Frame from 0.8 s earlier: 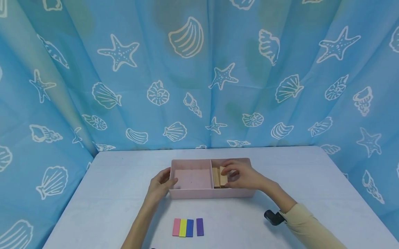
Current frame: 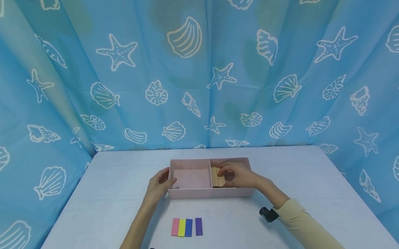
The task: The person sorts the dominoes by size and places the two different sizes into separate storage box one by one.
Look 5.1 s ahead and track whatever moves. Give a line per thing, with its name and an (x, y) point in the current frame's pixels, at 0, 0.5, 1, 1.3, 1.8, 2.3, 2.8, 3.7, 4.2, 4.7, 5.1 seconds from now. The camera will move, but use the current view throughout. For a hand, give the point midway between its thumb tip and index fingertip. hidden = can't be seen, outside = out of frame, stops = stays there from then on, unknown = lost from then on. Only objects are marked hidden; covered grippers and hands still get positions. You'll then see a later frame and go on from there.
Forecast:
right hand: (223, 179) (222, 178) (222, 178) (221, 179) (221, 176) (228, 163) (245, 153) (250, 164) stops

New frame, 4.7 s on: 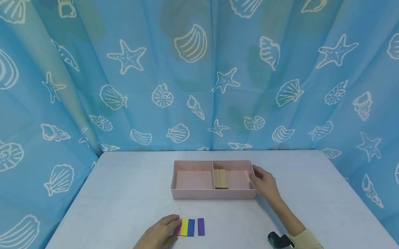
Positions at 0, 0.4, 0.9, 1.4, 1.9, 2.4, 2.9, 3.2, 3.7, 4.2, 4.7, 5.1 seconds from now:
pink domino: (178, 228) (178, 228) (178, 228) (177, 227) (178, 225) (184, 215) (191, 196) (198, 184) (205, 178) (209, 178) stops
left hand: (185, 228) (185, 227) (185, 227) (183, 226) (184, 224) (190, 214) (197, 198) (202, 185) (209, 177) (213, 177) stops

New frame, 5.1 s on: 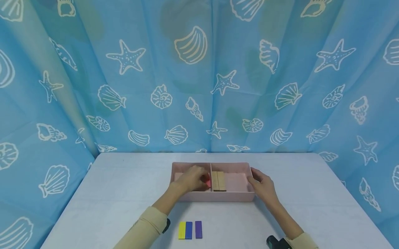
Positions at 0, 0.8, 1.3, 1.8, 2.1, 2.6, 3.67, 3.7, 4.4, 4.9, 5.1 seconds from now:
left hand: (213, 180) (213, 177) (210, 172) (211, 185) (207, 201) (196, 228) (186, 233) (186, 233) (187, 232) (187, 231) (189, 229)

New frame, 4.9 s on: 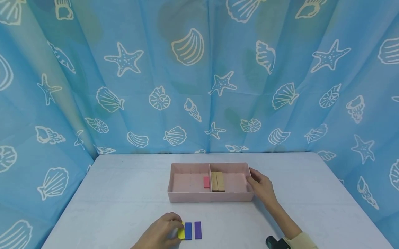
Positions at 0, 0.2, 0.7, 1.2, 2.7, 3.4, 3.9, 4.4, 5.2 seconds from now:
yellow domino: (181, 231) (183, 229) (187, 216) (194, 190) (201, 182) stops
left hand: (187, 231) (188, 229) (192, 217) (197, 192) (206, 181) stops

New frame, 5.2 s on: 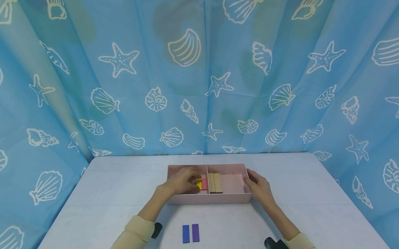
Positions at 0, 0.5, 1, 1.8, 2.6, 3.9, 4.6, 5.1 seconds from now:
blue domino: (186, 234) (186, 234) (186, 234) (186, 234) (186, 234) (186, 236) (186, 235) (190, 219)
left hand: (204, 181) (202, 176) (194, 190) (190, 231) (191, 237) (191, 237) (192, 234) (195, 220)

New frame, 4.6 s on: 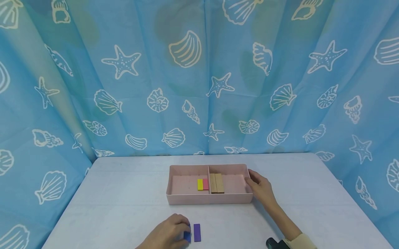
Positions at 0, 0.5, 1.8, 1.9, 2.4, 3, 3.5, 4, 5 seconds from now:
blue domino: (187, 235) (191, 219) (202, 182) (203, 182) stops
left hand: (193, 234) (196, 219) (207, 180) (208, 180) (210, 182) (211, 183) (211, 184) (211, 184) (207, 194)

